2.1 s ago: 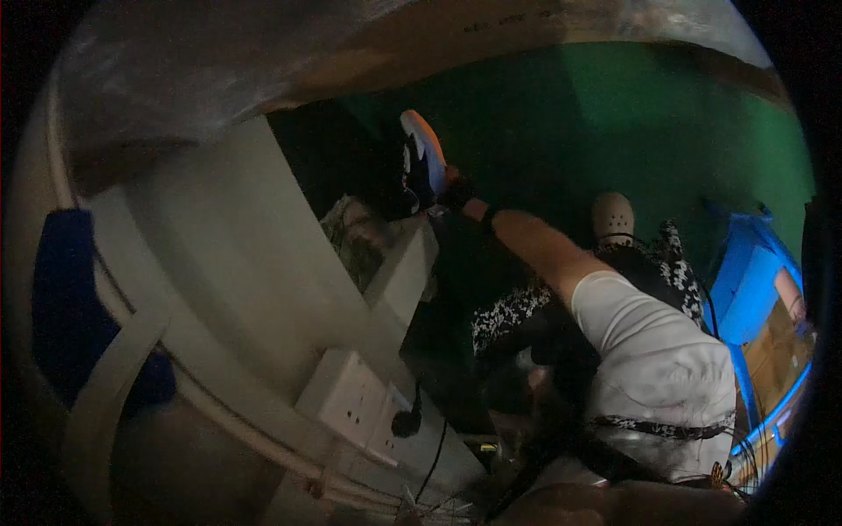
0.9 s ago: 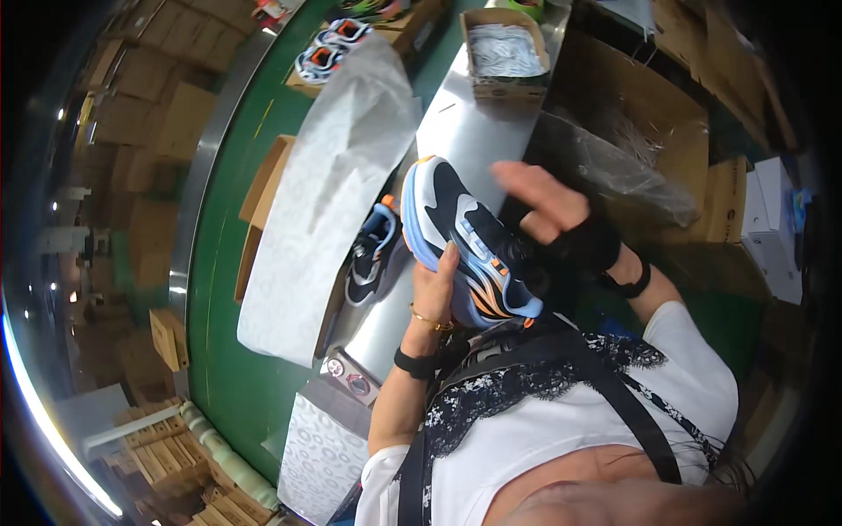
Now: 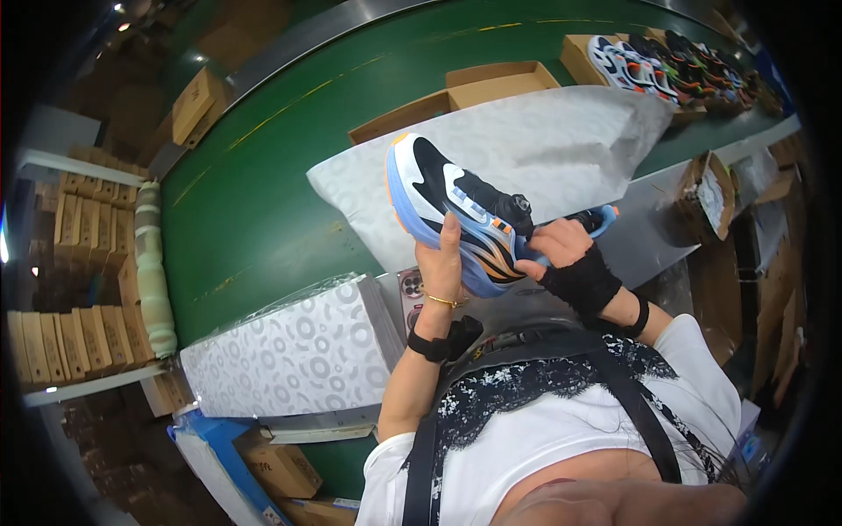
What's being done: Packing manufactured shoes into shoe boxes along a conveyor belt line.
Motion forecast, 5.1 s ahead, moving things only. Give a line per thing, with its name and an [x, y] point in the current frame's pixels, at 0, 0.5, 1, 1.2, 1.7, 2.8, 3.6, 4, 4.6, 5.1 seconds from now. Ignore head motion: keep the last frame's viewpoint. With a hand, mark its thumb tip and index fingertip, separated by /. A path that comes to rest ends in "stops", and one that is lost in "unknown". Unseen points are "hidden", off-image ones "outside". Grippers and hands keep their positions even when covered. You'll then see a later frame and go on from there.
light blue and black sneaker: [460, 214] [476, 169] [410, 161] [392, 182] [399, 219] hidden hidden hidden hidden hidden
light blue and black sneaker: [588, 224] [588, 224] [588, 224] [588, 224] [588, 224] [498, 242] [369, 205] [417, 159] hidden hidden
patterned tissue paper sheet: [526, 151] [526, 151] [488, 144] [470, 142] [462, 143] [453, 136] [453, 136] [453, 136] hidden hidden
brown cardboard shoe box: [454, 95] [454, 95] [454, 95] [454, 95] [454, 95] [454, 95] [441, 153] [444, 146] [426, 157] [417, 150]
left hand: [446, 216]/[445, 203] [329, 202]/[296, 211] [320, 188]/[315, 194] [314, 182]/[312, 187] [381, 159]/[379, 158] [490, 295]/[452, 244] [431, 253]/[418, 230] [429, 153]/[453, 180] [379, 202]/[381, 206] [351, 195]/[378, 177]
right hand: [524, 268]/[536, 245] [502, 229]/[522, 223] [421, 187]/[435, 179] [400, 202]/[412, 194] [403, 212]/[401, 191] [533, 269]/[537, 260] [503, 200]/[499, 174] [524, 230]/[516, 219] [509, 178]/[483, 164] [513, 106]/[490, 66]

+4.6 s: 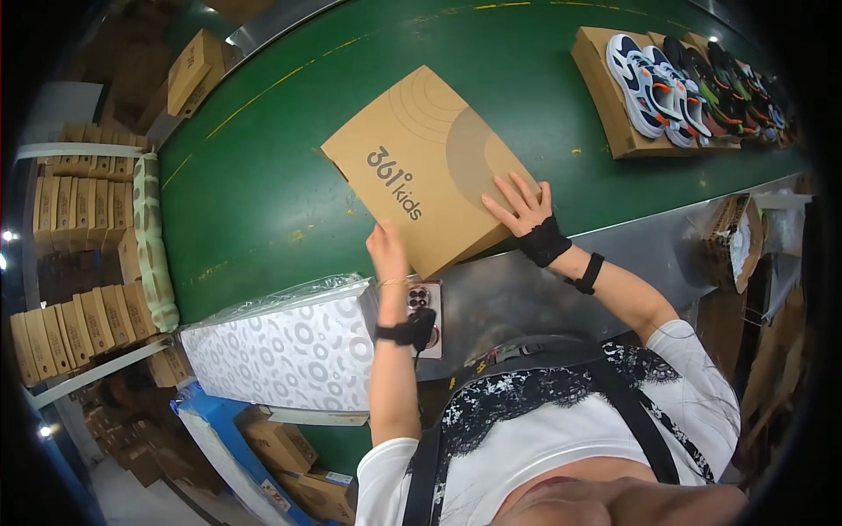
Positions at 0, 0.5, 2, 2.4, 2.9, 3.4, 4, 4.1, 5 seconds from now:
brown cardboard shoe box: [432, 171] [417, 185] hidden hidden hidden hidden hidden hidden hidden
white and navy sneaker: [634, 85] [634, 85] [634, 85] [616, 90] [584, 243] [585, 262] stops
white and navy sneaker: [671, 96] [671, 96] [671, 96] [657, 99] [584, 288] [585, 304] stops
brown cardboard shoe box: [621, 103] [621, 103] [621, 103] [621, 103] [621, 103] [623, 102] [599, 142] [577, 138] [554, 140]
left hand: [377, 221]/[381, 219] [344, 235]/[374, 212] [322, 397]/[322, 380] [420, 342]/[417, 330] [567, 254]/[552, 240] [606, 249]/[587, 227] [515, 213]/[497, 219] [506, 220]/[484, 216] [334, 345]/[334, 343]
right hand: [516, 210]/[491, 196] [529, 162]/[509, 119] [557, 268]/[555, 246] [615, 127]/[619, 101] [621, 281]/[617, 271] [608, 149]/[607, 126] [687, 187]/[677, 177] [671, 191]/[662, 188] [723, 219]/[724, 216]

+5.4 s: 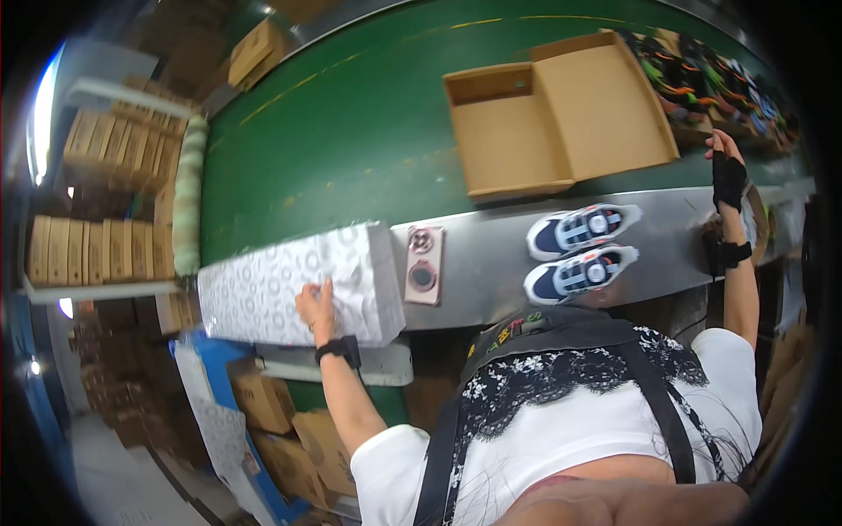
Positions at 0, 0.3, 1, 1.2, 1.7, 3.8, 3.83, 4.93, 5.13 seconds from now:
white and navy sneaker: [581, 230] [581, 230] [581, 230] [581, 230] [581, 230] [488, 191] [472, 186] [474, 118] [474, 118]
brown cardboard shoe box: [555, 121] [555, 121] [555, 121] [555, 121] [555, 121] [555, 121] [555, 121] [555, 121] [515, 118]
patterned tissue paper sheet: [300, 287] [286, 277] [492, 112] [559, 105] [571, 114] [491, 98] stops
left hand: [330, 284]/[317, 288] [285, 278]/[290, 282] [513, 143]/[500, 99] [465, 164]/[444, 130] [433, 140]/[430, 139] [463, 253]/[450, 216] [453, 251]/[446, 219] [477, 150]/[473, 154] [443, 152]/[428, 145]
right hand: [717, 141]/[714, 133] [620, 151]/[614, 142] [641, 85]/[658, 88] [699, 106]/[718, 117] [694, 161]/[713, 168] [480, 216]/[464, 188] [467, 223]/[449, 196] [570, 146]/[580, 132] [570, 136]/[569, 129]

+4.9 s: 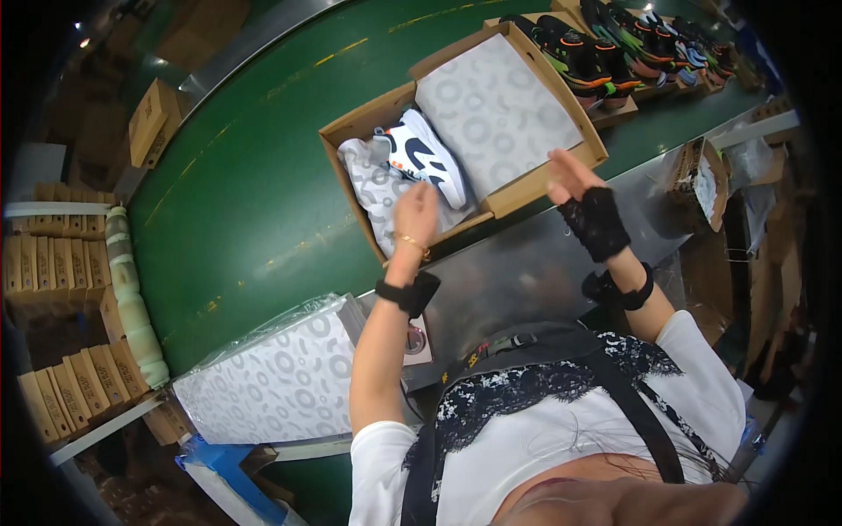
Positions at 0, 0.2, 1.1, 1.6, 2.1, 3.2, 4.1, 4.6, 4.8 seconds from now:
white and navy sneaker: [426, 158] [426, 158] [396, 151] [372, 146] hidden hidden hidden hidden hidden
white and navy sneaker: hidden hidden hidden [377, 203] [397, 228] hidden hidden hidden hidden
brown cardboard shoe box: [460, 145] [458, 138] [442, 158] [442, 158] [442, 158] [486, 97] [596, 256] [597, 283] [554, 382]
patterned tissue paper sheet: [467, 131] [467, 131] [378, 151] [347, 139] [365, 155] [356, 159] [505, 261] [498, 249] [498, 249]
small white desiccant packet: hidden hidden hidden hidden hidden hidden [755, 169] [494, 268] hidden
left hand: [436, 193]/[428, 196] [396, 206]/[376, 201] [389, 206]/[371, 197] [339, 171]/[323, 153] [355, 213]/[324, 193] [412, 227]/[404, 221] [549, 329]/[528, 312] [516, 335]/[477, 327] [508, 361]/[479, 338]
right hand: [556, 178]/[560, 156] [547, 161]/[539, 148] [440, 199]/[428, 168] [402, 152]/[407, 118] [412, 192]/[410, 164] [711, 171]/[711, 167] [767, 202]/[753, 173] [636, 300]/[630, 282] [605, 330]/[609, 312]

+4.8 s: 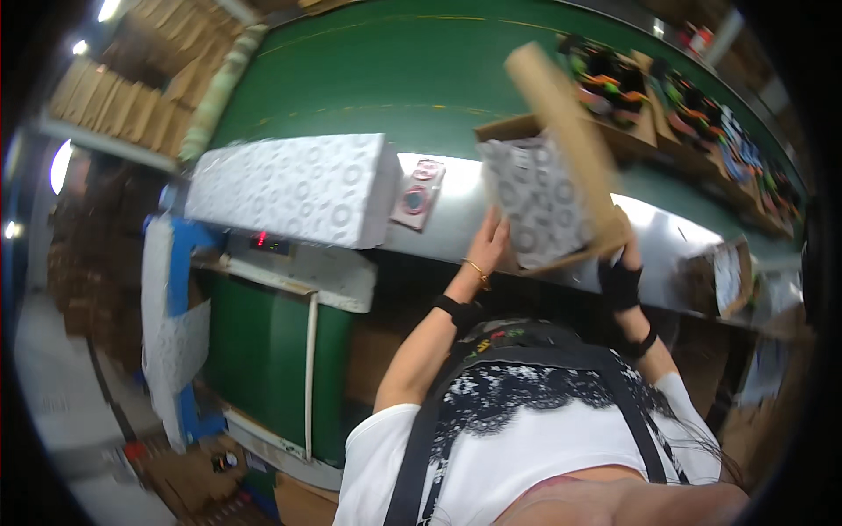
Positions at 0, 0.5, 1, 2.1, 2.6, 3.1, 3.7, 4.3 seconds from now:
brown cardboard shoe box: [553, 178] [541, 253] [405, 278] [149, 341] [149, 341] hidden hidden hidden
patterned tissue paper sheet: [182, 348] [182, 348] [182, 348] [166, 337] [145, 294] [288, 195] [372, 105] [477, 62]
black sneaker with green and orange trim: [599, 92] [599, 92] [599, 92] [599, 92] [599, 92] [599, 92] [568, 46] [579, 152]
black sneaker with green and orange trim: [616, 72] [616, 72] [616, 72] [616, 72] [616, 72] [616, 72] [604, 60] [565, 180]
left hand: [506, 223]/[491, 208] [509, 259]/[493, 258] [405, 352]/[418, 327] [168, 314]/[173, 311] [159, 268]/[166, 275] [354, 187]/[357, 172] [364, 91]/[364, 90] [523, 48]/[518, 56]
right hand: [608, 240]/[619, 215] [608, 209]/[614, 187] [528, 256]/[504, 215] [365, 220]/[369, 206] [350, 237]/[345, 213] [363, 196]/[363, 198] [580, 69]/[596, 50] [614, 211]/[627, 197]

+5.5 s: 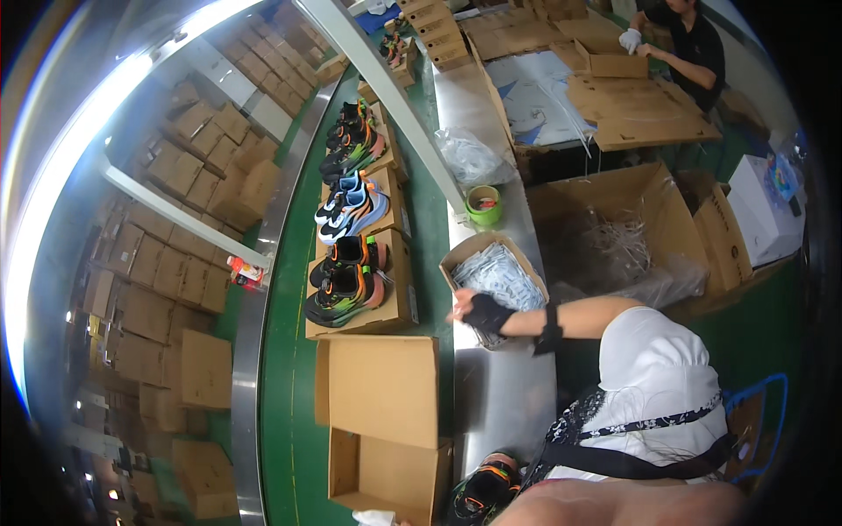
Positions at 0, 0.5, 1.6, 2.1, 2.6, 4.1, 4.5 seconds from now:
patterned tissue paper sheet: [375, 518] outside outside outside outside [381, 465] [373, 493]
black sneaker with green and orange trim: [507, 497] [507, 497] [507, 497] [507, 497] [507, 497] [518, 513] outside
left hand: [402, 509]/[389, 514] outside outside outside outside outside outside
right hand: [450, 326]/[445, 310] [492, 325]/[498, 315] outside [371, 504]/[352, 489] [346, 416]/[318, 415] [531, 514]/[527, 511] outside

